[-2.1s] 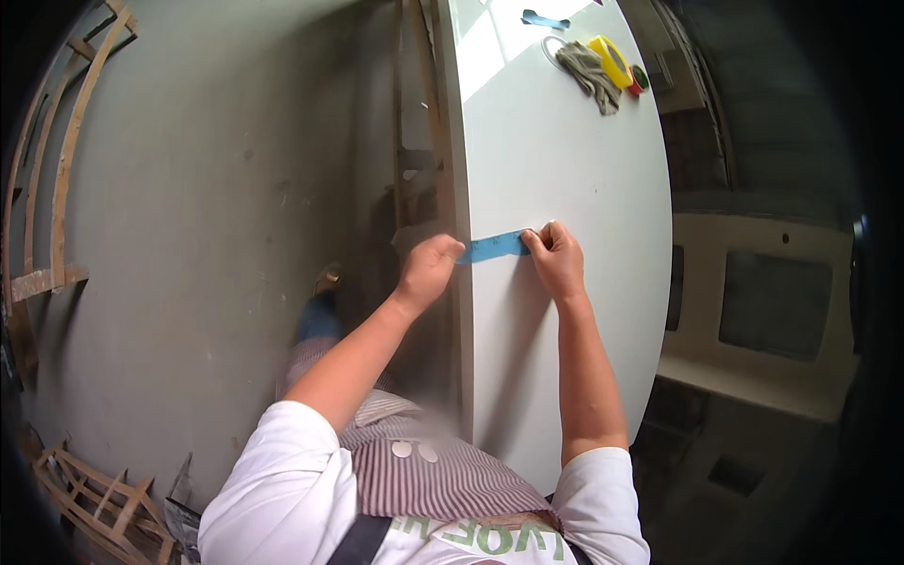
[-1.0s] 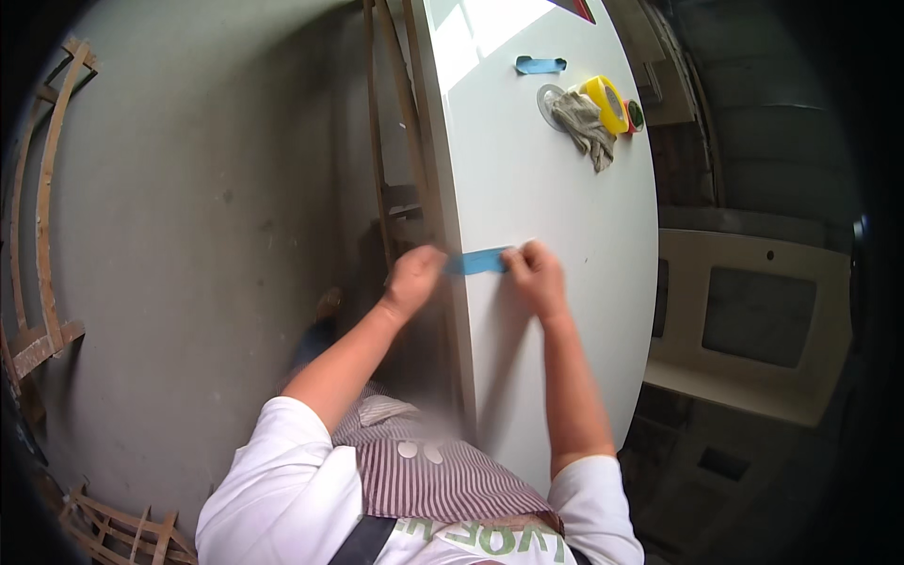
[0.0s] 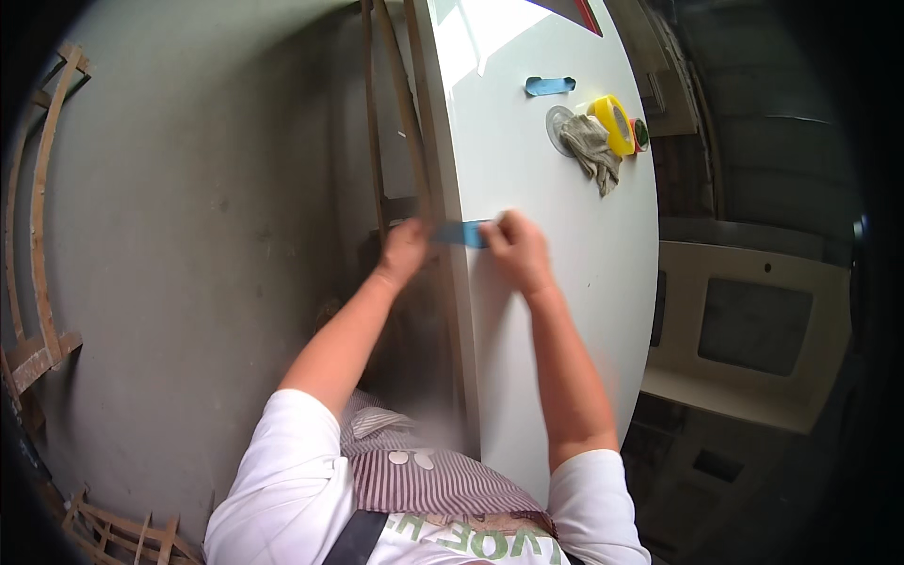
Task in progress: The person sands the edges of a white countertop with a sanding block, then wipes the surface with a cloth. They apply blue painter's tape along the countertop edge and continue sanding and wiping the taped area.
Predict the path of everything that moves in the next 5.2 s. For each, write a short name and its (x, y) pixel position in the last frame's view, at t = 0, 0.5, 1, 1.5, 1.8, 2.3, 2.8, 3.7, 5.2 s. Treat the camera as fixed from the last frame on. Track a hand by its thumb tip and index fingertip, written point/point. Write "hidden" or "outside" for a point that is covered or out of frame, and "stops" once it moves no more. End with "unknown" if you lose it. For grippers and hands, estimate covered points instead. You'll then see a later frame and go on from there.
blue sandpaper strip: (459, 233) (490, 206) (474, 177) (436, 185) (443, 213) (477, 266) (498, 323) (458, 442) (314, 437)
left hand: (431, 226)/(432, 232) (440, 199)/(440, 204) (437, 167)/(438, 178) (424, 181)/(425, 188) (424, 208)/(423, 217) (439, 257)/(436, 260) (453, 306)/(453, 308) (441, 437)/(439, 428) (312, 435)/(313, 422)
right hand: (486, 227)/(505, 239) (507, 197)/(523, 210) (498, 169)/(512, 183) (476, 170)/(495, 181) (476, 200)/(494, 208) (494, 265)/(506, 272) (511, 322)/(526, 330) (468, 456)/(480, 459) (463, 239)/(483, 197)

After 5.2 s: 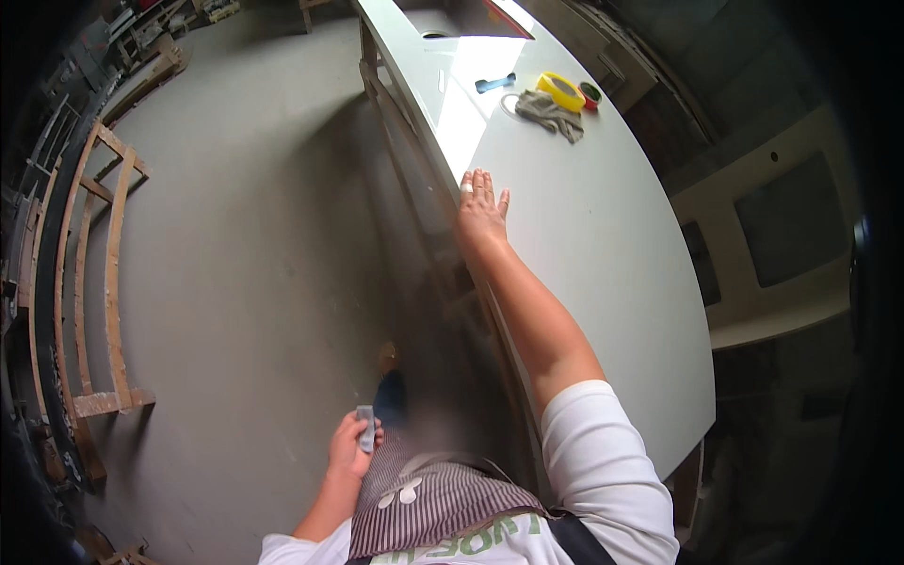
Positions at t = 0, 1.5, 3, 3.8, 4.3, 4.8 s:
blue sandpaper strip: (364, 427) (545, 434) (544, 402) (531, 349) (540, 393) (537, 377)
left hand: (362, 422)/(364, 412) (544, 422)/(531, 423) (548, 404)/(536, 410) (532, 352)/(520, 361) (539, 376)/(526, 384) (533, 360)/(521, 370)
right hand: (467, 211)/(470, 173) (547, 525)/(544, 525) (602, 386)/(617, 361) stops

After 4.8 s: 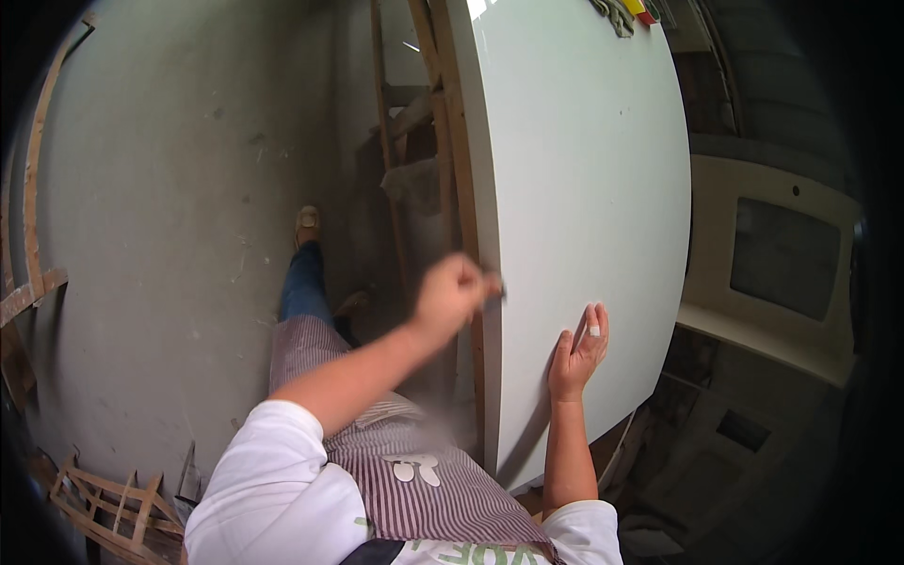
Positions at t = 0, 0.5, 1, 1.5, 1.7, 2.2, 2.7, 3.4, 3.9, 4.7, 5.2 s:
blue sandpaper strip: (497, 290) (496, 191) (490, 159) (478, 82) (505, 311) (509, 270) (496, 237) (464, 52) (428, 241) (465, 190) (466, 204)
left hand: (497, 265)/(477, 274) (498, 199)/(476, 210) (495, 164)/(472, 177) (485, 88)/(463, 98) (511, 310)/(489, 308) (514, 265)/(487, 268) (497, 229)/(473, 231) (468, 38)/(445, 55) (434, 242)/(429, 242) (481, 189)/(474, 195) (475, 199)/(474, 205)

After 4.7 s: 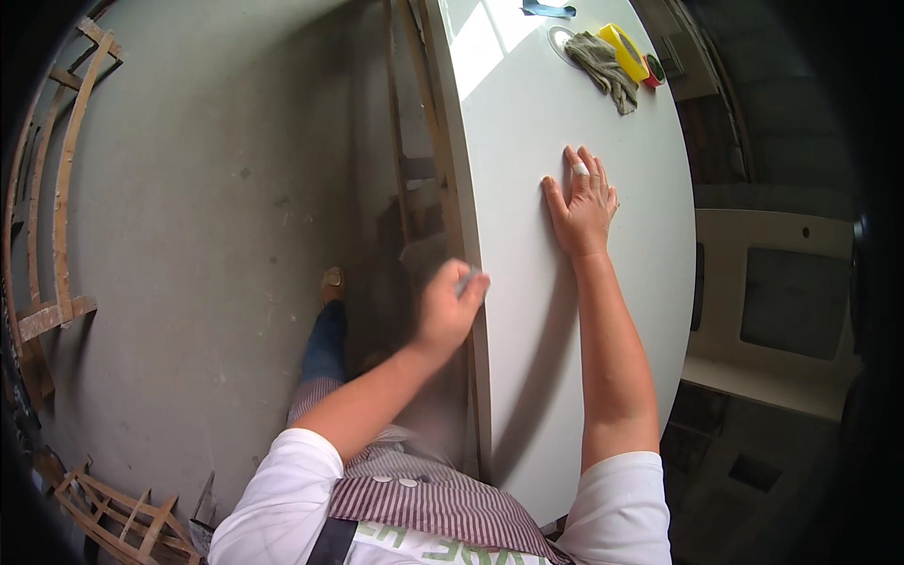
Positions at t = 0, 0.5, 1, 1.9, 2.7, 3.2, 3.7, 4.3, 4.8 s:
blue sandpaper strip: (468, 281) (467, 294) (467, 276) (466, 239) (462, 258) (463, 139) (458, 89) (451, 59) (450, 80)
left hand: (482, 280)/(475, 285) (476, 290)/(475, 295) (482, 275)/(471, 281) (478, 238)/(466, 244) (475, 254)/(461, 262) (468, 125)/(448, 129) (464, 78)/(440, 85) (457, 63)/(432, 76) (457, 74)/(431, 92)

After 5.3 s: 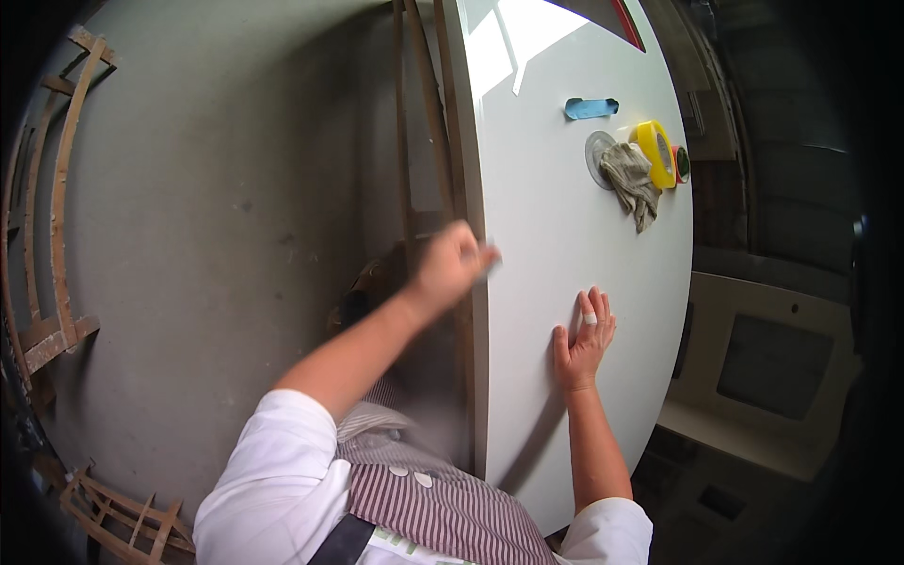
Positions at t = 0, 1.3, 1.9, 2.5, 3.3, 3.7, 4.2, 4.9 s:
blue sandpaper strip: (489, 260) (486, 259) (486, 311) (389, 284) (263, 248) (292, 162) (263, 148) (278, 169)
grey-beige cloth: (630, 181) (630, 181) (630, 181) (630, 181) (647, 209) (757, 350) (484, 223) (492, 325)
left hand: (497, 252)/(464, 257) (490, 249)/(470, 259) (495, 298)/(476, 304) (438, 381)/(430, 378) (262, 234)/(259, 247) (300, 145)/(292, 159) (269, 134)/(260, 146) (289, 154)/(273, 164)

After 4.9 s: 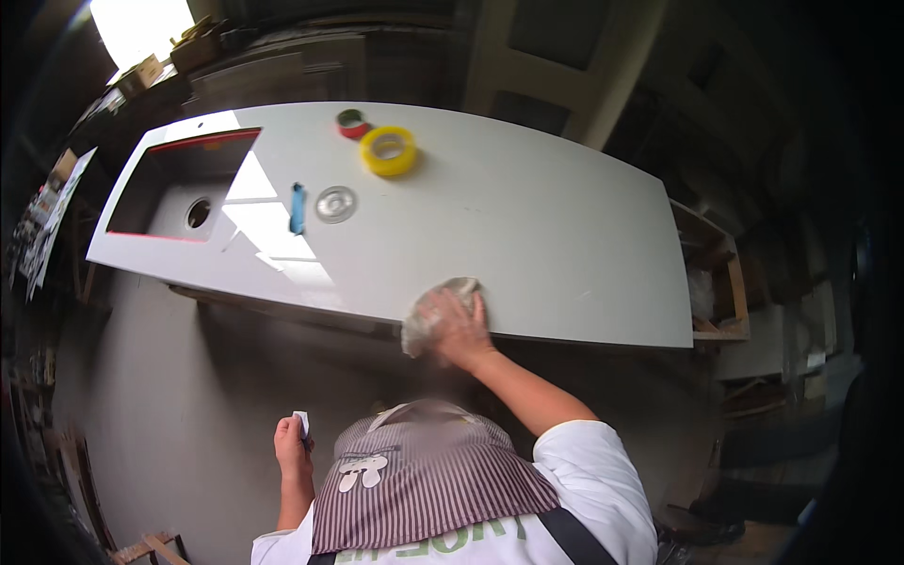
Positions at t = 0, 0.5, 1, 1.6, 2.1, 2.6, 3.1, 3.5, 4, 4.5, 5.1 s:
blue sandpaper strip: (301, 424) (416, 398) (429, 411) (380, 432) (295, 465) (242, 390) (238, 287) (266, 299) (300, 314) (325, 309) (332, 311)
grey-beige cloth: (435, 314) (638, 342) (656, 402) (587, 291) (487, 250) (428, 208) (394, 192) stops
left hand: (294, 414)/(297, 425) (411, 386)/(413, 397) (425, 404)/(428, 413) (371, 426)/(378, 435) (289, 464)/(291, 462) (236, 388)/(239, 392) (236, 279)/(221, 291) (265, 328)/(271, 330) (291, 304)/(292, 295) (325, 287)/(322, 280) (344, 294)/(337, 287)
right hand: (431, 339)/(420, 307) (630, 363)/(636, 334) (667, 399)/(661, 387) (575, 305)/(594, 280) (474, 263)/(493, 234) (414, 222)/(435, 194) (318, 240)/(344, 200) (268, 334)/(287, 323) (306, 336)/(307, 337) (331, 329)/(327, 331) (339, 321)/(335, 325)

